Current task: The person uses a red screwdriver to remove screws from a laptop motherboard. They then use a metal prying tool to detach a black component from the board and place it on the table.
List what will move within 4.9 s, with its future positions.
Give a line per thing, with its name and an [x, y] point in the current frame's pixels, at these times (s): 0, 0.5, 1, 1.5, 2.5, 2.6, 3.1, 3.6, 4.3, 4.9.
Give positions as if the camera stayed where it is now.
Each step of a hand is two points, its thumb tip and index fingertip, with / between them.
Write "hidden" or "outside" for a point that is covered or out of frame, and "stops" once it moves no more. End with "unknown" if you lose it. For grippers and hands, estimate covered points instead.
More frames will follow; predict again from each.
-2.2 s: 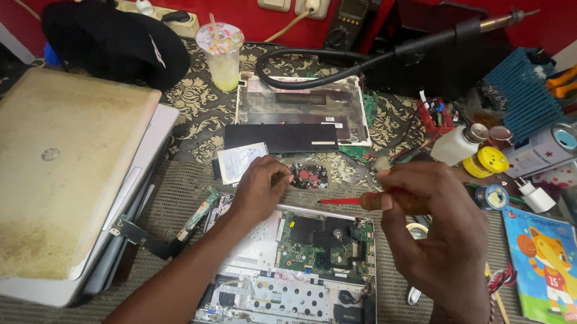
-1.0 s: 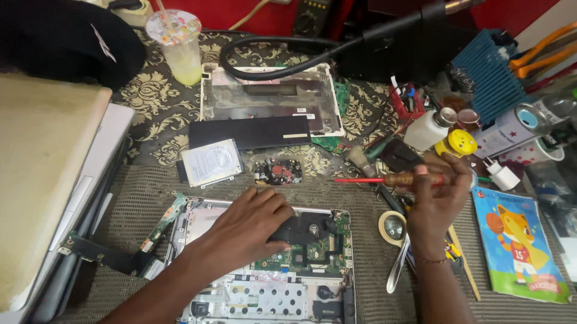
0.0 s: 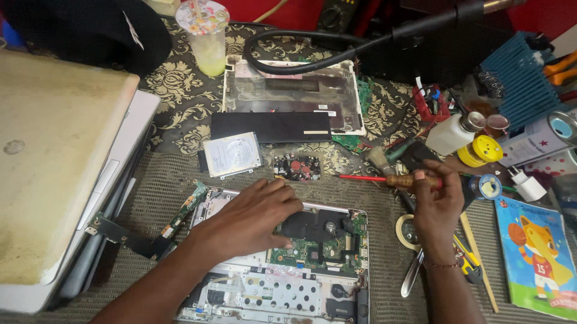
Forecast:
red screwdriver: [392, 180] [385, 184] [384, 186] [383, 187] [385, 187] [385, 187] [385, 187] [385, 187] [367, 187] [367, 187]
left hand: [288, 245]/[297, 212] [296, 240]/[302, 222] [294, 240]/[305, 211] [297, 242]/[308, 211] [298, 242]/[314, 206] [300, 244]/[314, 207] [302, 243]/[311, 212] [303, 244]/[313, 209] [302, 243]/[314, 211] [305, 244]/[317, 215]
right hand: [423, 169]/[432, 160] [405, 182]/[403, 169] [401, 185]/[398, 175] [400, 186]/[397, 177] [400, 185]/[396, 176] [400, 186]/[396, 176] [400, 187]/[397, 177] [399, 189]/[396, 178] [370, 214]/[365, 200] [359, 233]/[357, 226]

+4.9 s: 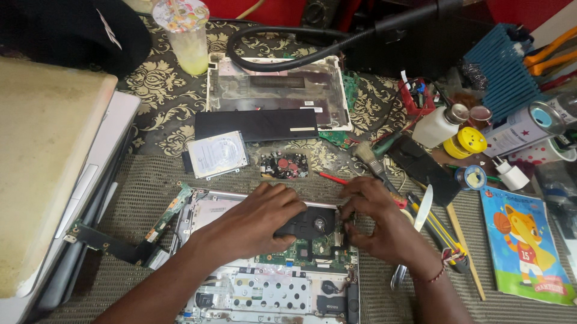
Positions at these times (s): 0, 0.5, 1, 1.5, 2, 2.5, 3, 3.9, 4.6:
left hand: [293, 243]/[305, 212] [293, 243]/[304, 211] [290, 240]/[303, 209] [291, 240]/[303, 207] [290, 240]/[301, 207] [296, 243]/[299, 220] [312, 247]/[310, 211] [311, 244]/[312, 206] [312, 247]/[315, 204]
right hand: [346, 229]/[344, 222] [343, 221]/[346, 221] [344, 223]/[345, 218] [342, 223]/[343, 216] [343, 223]/[342, 217] [344, 221]/[337, 213] stops

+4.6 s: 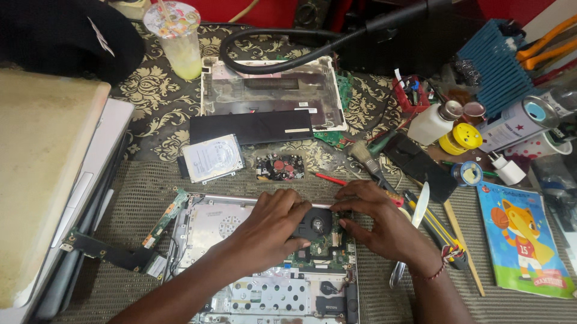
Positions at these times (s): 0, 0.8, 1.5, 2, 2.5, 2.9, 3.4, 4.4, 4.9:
right hand: [338, 223]/[329, 212] [338, 222]/[327, 212] [338, 223]/[329, 213] [329, 231]/[325, 217] [325, 249]/[308, 217] [319, 253]/[305, 217] [334, 254]/[307, 216] [324, 254]/[309, 225] [331, 254]/[315, 236]

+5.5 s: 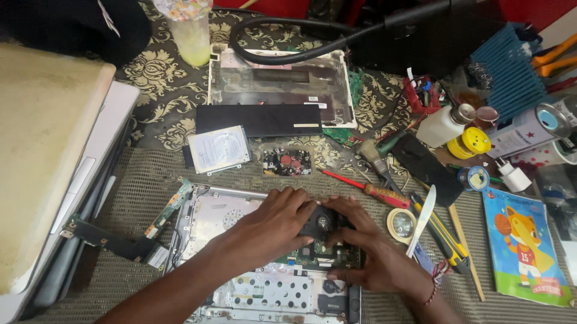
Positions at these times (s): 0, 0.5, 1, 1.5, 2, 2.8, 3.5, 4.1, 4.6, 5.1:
right hand: [325, 275]/[327, 252] [327, 272]/[326, 251] [327, 272]/[324, 251] [322, 267]/[327, 250] [334, 256]/[329, 242] [325, 254]/[327, 251] [335, 251]/[329, 249] [327, 250]/[326, 250] stops

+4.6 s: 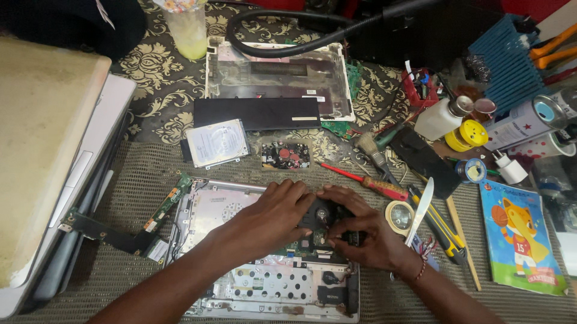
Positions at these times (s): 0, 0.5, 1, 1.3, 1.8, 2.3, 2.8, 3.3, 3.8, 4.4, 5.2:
metal knife prying tool: [415, 227] [415, 227] [415, 227] [415, 227] [415, 227] [415, 227] [415, 233] [436, 206] [389, 209] [385, 215] [326, 202]
left hand: [307, 235]/[311, 204] [308, 235]/[311, 202] [307, 237]/[315, 191] [307, 237]/[314, 195] [308, 233]/[310, 202] [307, 237]/[315, 198] [309, 235]/[312, 198] [307, 236]/[310, 206] [307, 236]/[311, 203] [306, 236]/[310, 205] [305, 236]/[305, 211]
right hand: [327, 240]/[325, 240] [327, 240]/[322, 240] [336, 242]/[325, 241] [338, 244]/[327, 243] [348, 224]/[335, 214] [449, 228]/[438, 221] [428, 229]/[424, 222] [442, 204]/[441, 195] [379, 216]/[363, 222] [371, 228]/[355, 230] [319, 215]/[320, 224]

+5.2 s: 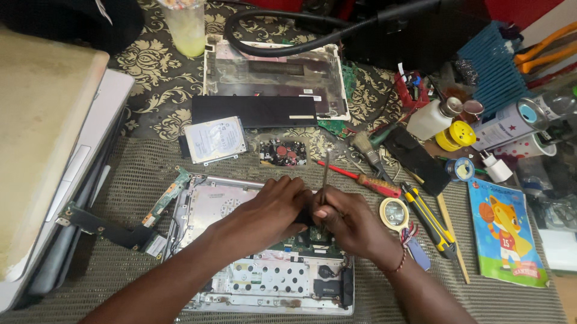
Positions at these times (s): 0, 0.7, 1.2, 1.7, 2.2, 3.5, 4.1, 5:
metal knife prying tool: [323, 195] [313, 187] [355, 178] [361, 191] [361, 192] [361, 180] [363, 192] [354, 191]
right hand: [317, 209]/[317, 218] [307, 204]/[309, 214] [346, 193]/[333, 203] [350, 206]/[335, 214] [347, 208]/[335, 214] [344, 200]/[336, 204] [344, 210]/[336, 212] [333, 210]/[327, 215]

